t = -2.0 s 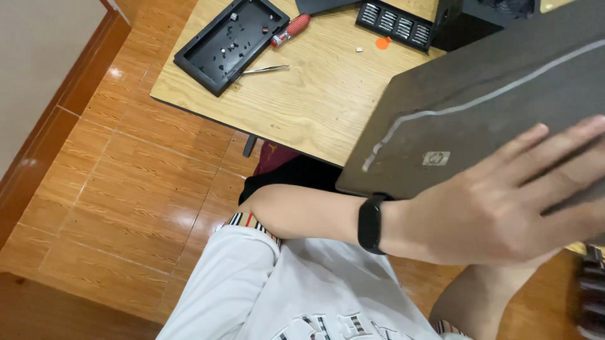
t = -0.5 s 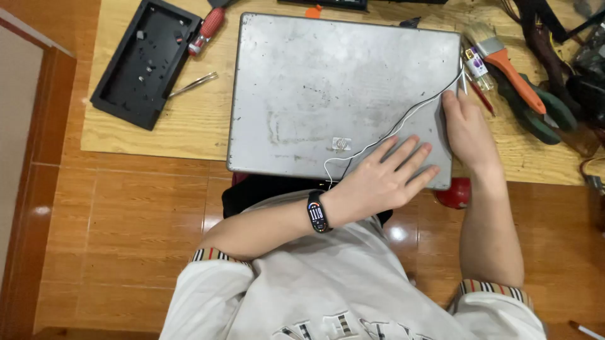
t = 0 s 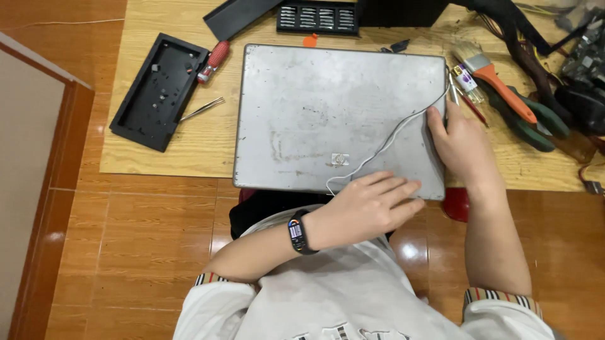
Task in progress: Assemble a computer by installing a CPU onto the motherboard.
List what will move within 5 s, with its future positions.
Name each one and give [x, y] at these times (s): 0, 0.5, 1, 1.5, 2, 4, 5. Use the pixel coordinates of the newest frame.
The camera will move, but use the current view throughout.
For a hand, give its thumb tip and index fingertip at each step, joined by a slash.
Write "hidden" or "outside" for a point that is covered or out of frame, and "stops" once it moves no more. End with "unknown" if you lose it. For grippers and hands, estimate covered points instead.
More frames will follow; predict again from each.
thin white and black wires: [397, 132] [448, 180] [442, 142] [449, 167] stops
black motherboard: [586, 57] [586, 57] [586, 57] [586, 57] [586, 57] [586, 57] outside
left hand: [394, 207]/[413, 189] [321, 169]/[323, 152] [313, 159]/[318, 146] [311, 159]/[317, 146] [311, 161]/[318, 149] [311, 157]/[320, 146] [316, 167]/[324, 156]
right hand: [432, 110]/[444, 106] [434, 148]/[430, 142] [444, 148]/[442, 141] [596, 130]/[590, 122] [592, 85]/outside unknown

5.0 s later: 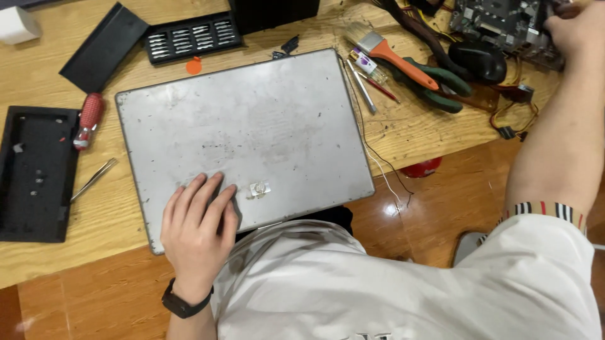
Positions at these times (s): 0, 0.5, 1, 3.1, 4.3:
black motherboard: [506, 26] [451, 21] [450, 23] hidden [279, 137]
left hand: [224, 201]/[228, 187] [222, 201]/[225, 188] [221, 200]/[223, 186] [219, 204]/[217, 191] [329, 234]/[322, 204]
right hand: [554, 24]/[561, 12] [494, 11]/[491, 2] [485, 21]/[485, 13] unknown

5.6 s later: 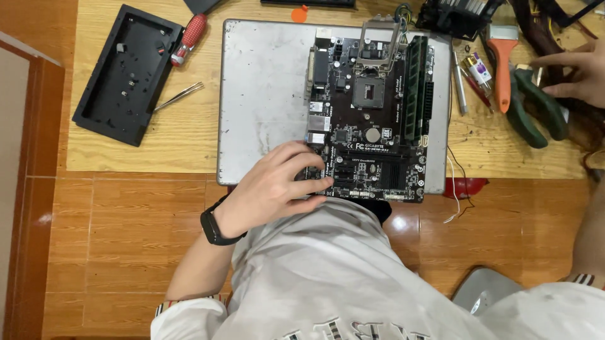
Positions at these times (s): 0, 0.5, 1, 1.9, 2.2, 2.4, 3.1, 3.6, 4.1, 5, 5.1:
black motherboard: [371, 118] [365, 111] [366, 96] [366, 90] stops
square CPU chip: [531, 74] [533, 60] [523, 34] stops
slim silver metal tool: [459, 85] [459, 85] [459, 85] hidden hidden hidden hidden hidden [460, 59] [544, 50] [525, 48]
left hand: [320, 199]/[327, 182] [321, 200]/[324, 177] [322, 187]/[324, 167] [323, 192]/[326, 173] [323, 188]/[326, 169] [323, 188]/[325, 169] [323, 187]/[327, 169] [328, 177]/[332, 162] [328, 157]/[329, 146] [322, 155]/[325, 146] [321, 155]/[324, 145]
right hand: [544, 88]/[538, 61] [537, 88]/[546, 66] [498, 113]/[492, 102] [389, 138]/[382, 104] [392, 141]/[383, 114] [387, 137]/[379, 106] [433, 99]/[427, 83] [456, 92]/[454, 81] [467, 73]/[471, 60] [525, 47]/[520, 54] [507, 60]/[508, 69]

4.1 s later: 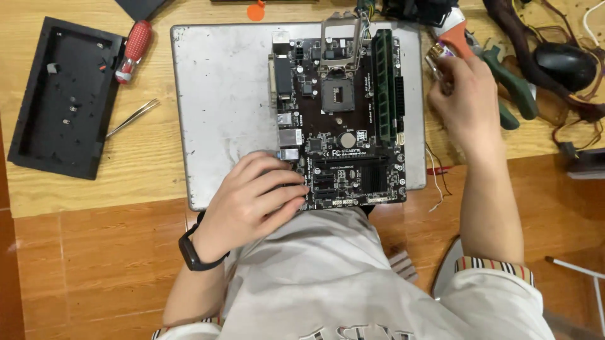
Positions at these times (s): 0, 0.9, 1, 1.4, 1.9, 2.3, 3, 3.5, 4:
slim silver metal tool: [434, 68] [519, 64] [501, 61] [442, 101] stops
thin red-handled pick tool: [453, 93] [453, 93] [453, 93] [454, 83] [454, 71] [481, 74] [395, 64] [426, 59] [415, 57]
left hand: [302, 201]/[302, 190] [295, 200]/[298, 191] [295, 199]/[297, 190] [295, 198]/[296, 191] [301, 148]/[304, 135] [334, 41]/outside [339, 82]/[339, 73] [332, 84]/[338, 71] [320, 81]/[332, 74]
right hand: [442, 81]/[446, 68] [499, 57]/[495, 63] [482, 70]/[483, 78] [457, 82]/[462, 82] [460, 89]/[468, 89] [491, 78]/[499, 72] [411, 61]/[421, 57] [395, 55]/[387, 54] [384, 55]/[376, 53]

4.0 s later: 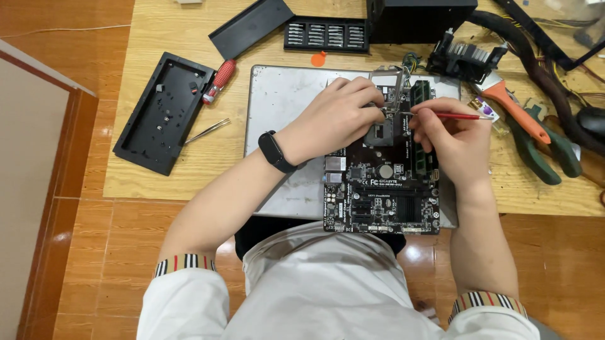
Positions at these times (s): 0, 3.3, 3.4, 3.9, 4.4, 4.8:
thin red-handled pick tool: [449, 115] hidden [532, 41] [437, 129] [434, 122] [431, 124]
left hand: [368, 127]/[378, 121] [376, 123]/[385, 117] [376, 118]/[385, 110] [367, 93]/[371, 64] [370, 98]/[375, 71] [368, 97]/[375, 72]

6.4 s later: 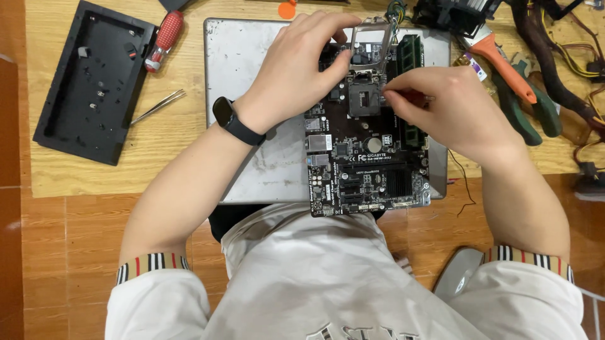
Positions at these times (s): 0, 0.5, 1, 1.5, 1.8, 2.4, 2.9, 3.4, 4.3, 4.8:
thin red-handled pick tool: [414, 93] [413, 90] [413, 91] [413, 92] [415, 91] [412, 91] [411, 91] [413, 92] [444, 86] [511, 97]
left hand: [347, 56]/[353, 22] [348, 55]/[355, 21] [348, 55]/[355, 22] [348, 53]/[355, 22] [348, 53]/[357, 20] [348, 53]/[358, 21] [348, 54]/[358, 21] [347, 53]/[359, 21] [370, 88]/[366, 70] [357, 66]/[350, 60]
right hand: [388, 97]/[388, 86] [387, 93]/[388, 83] [388, 92]/[389, 83] [390, 96]/[390, 88] [391, 96]/[392, 88] [389, 94]/[390, 85] [389, 94]/[389, 85] [390, 94]/[390, 85] [420, 80]/[411, 77] [502, 81]/[487, 74]

